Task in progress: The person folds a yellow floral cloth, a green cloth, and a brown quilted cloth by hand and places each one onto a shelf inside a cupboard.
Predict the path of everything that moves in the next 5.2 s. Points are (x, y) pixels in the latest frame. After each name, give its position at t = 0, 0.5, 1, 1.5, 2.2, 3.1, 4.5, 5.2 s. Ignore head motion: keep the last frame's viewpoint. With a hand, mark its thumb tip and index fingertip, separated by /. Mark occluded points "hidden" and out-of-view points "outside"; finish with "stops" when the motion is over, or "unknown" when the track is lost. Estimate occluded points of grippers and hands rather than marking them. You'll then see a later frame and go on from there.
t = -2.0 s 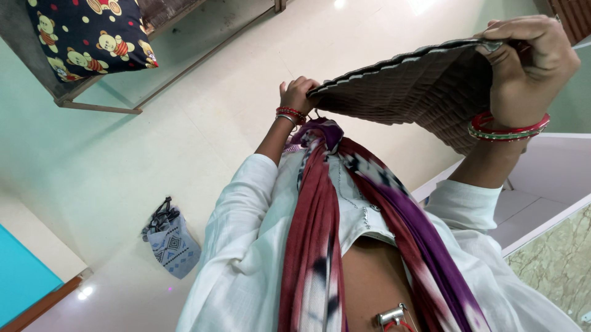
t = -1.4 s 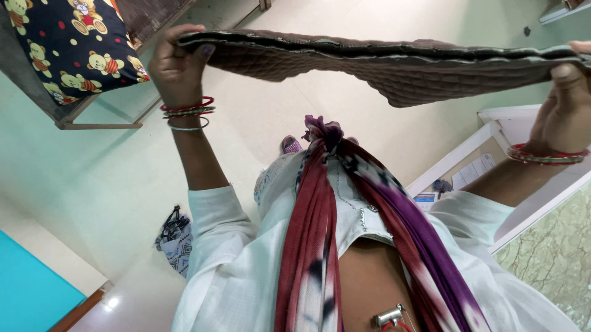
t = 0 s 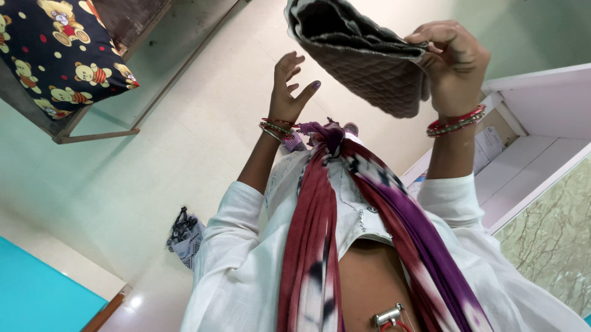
brown quilted cloth: (365, 63) (467, 63) (565, 36) outside outside outside outside outside
left hand: (323, 86)/(295, 50) (431, 48)/(435, 12) (560, 36)/outside (472, 47)/outside outside outside outside outside
right hand: (415, 47)/(417, 38) (564, 39)/outside (588, 28)/outside outside outside outside outside outside

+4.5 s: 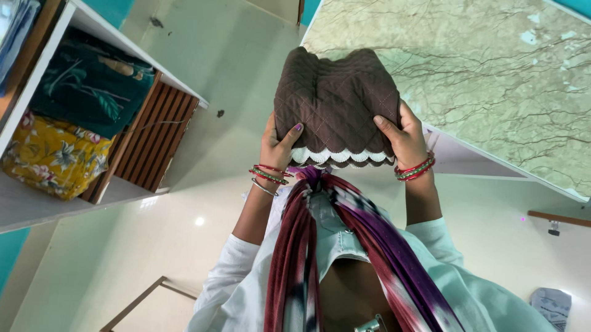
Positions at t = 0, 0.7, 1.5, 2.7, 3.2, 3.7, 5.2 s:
brown quilted cloth: (337, 106) (368, 30) (352, 15) (162, 132) (145, 176) (146, 196) (68, 166)
left hand: (300, 125)/(286, 102) (322, 83)/(310, 61) (315, 65)/(305, 59) (203, 170)/(171, 169) (201, 208)/(169, 213) (185, 240)/(157, 234) (83, 196)/(50, 197)
right hand: (377, 115)/(381, 90) (386, 83)/(401, 64) (360, 68)/(365, 50) (211, 116)/(189, 104) (194, 151)/(174, 145) (199, 187)/(186, 178) (93, 146)/(72, 135)

